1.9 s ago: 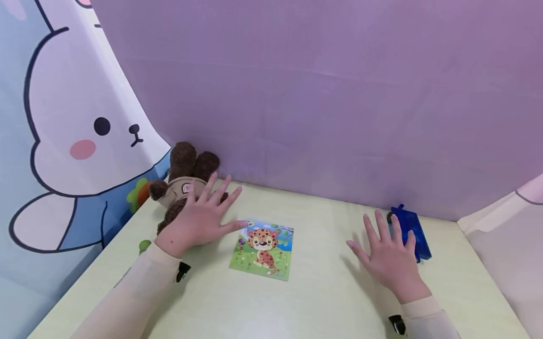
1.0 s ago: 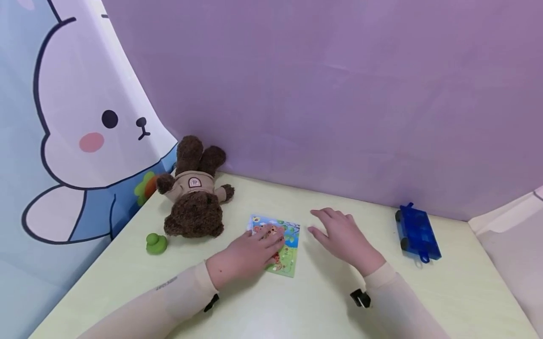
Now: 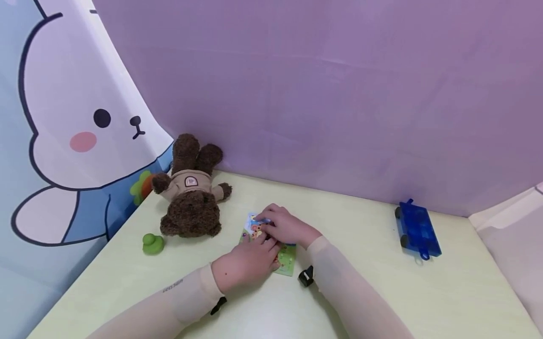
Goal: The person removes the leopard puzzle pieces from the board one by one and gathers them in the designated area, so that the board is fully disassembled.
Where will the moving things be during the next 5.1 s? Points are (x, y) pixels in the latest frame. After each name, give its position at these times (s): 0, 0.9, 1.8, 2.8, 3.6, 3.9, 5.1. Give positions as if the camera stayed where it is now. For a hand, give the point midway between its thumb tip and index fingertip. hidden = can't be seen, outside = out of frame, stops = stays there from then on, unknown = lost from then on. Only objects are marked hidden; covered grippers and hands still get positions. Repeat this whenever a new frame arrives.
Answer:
puzzle piece with sky and leopard ear: (255, 224) (255, 223) (254, 223) (255, 222) (262, 217) (276, 216) (319, 233)
right hand: (257, 223) (250, 222) (251, 220) (249, 219) (259, 210) (273, 206) (317, 226)

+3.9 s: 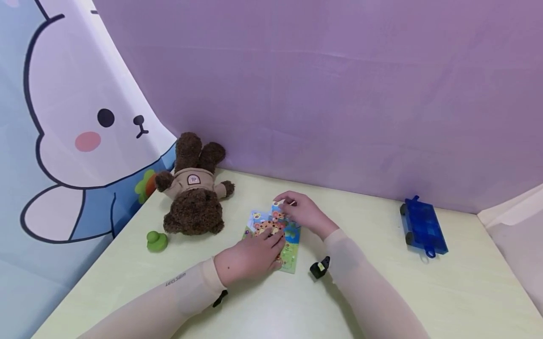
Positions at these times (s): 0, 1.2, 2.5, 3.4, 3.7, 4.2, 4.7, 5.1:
puzzle piece with sky and leopard ear: (278, 214) (321, 230) stops
right hand: (275, 204) (320, 224) (320, 221) (281, 213) (272, 220) (267, 224) stops

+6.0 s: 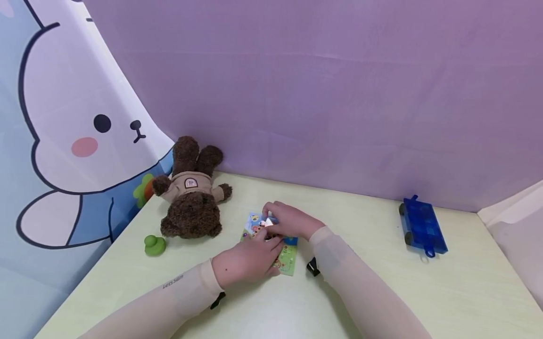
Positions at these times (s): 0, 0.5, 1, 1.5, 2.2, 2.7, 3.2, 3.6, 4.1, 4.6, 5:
puzzle piece with leopard forehead: (269, 223) (270, 225) (270, 225) (277, 220) (310, 216) (336, 218) (346, 231) stops
right hand: (264, 225) (265, 221) (265, 220) (270, 211) (304, 208) (331, 211) (342, 223) (339, 227) stops

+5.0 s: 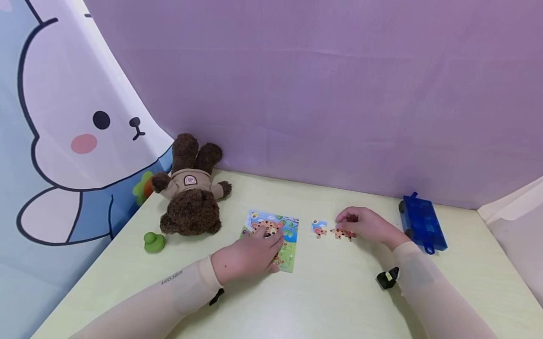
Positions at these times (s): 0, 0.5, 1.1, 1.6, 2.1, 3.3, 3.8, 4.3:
right hand: (335, 225) (335, 223) (315, 217) (293, 223) (280, 228) stops

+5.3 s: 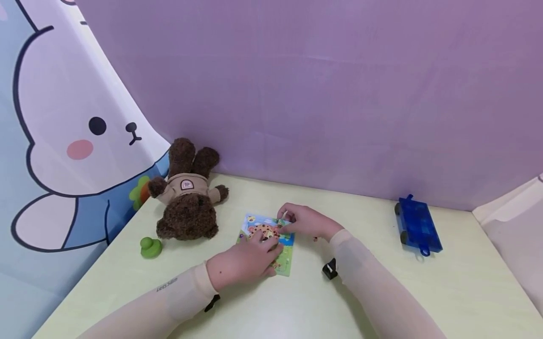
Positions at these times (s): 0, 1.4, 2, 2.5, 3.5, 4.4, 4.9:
blue-green corner puzzle piece: (285, 225) (314, 223) (360, 232) (369, 241) (365, 242) stops
right hand: (277, 226) (309, 215) (354, 223) (362, 236) (355, 237) (350, 224) (317, 213)

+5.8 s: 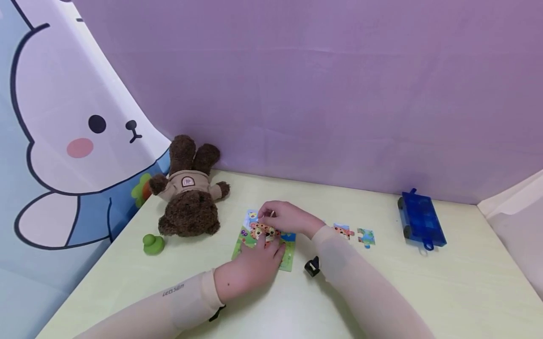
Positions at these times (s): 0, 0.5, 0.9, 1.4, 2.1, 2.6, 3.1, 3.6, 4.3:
puzzle piece with grass and leopard cheek: (249, 236) (249, 236) (249, 236) (250, 235) (250, 233) (252, 229) (264, 218) (295, 213) (321, 239)
right hand: (258, 221) (250, 226) (250, 231) (248, 232) (247, 231) (247, 225) (261, 210) (292, 206) (315, 234)

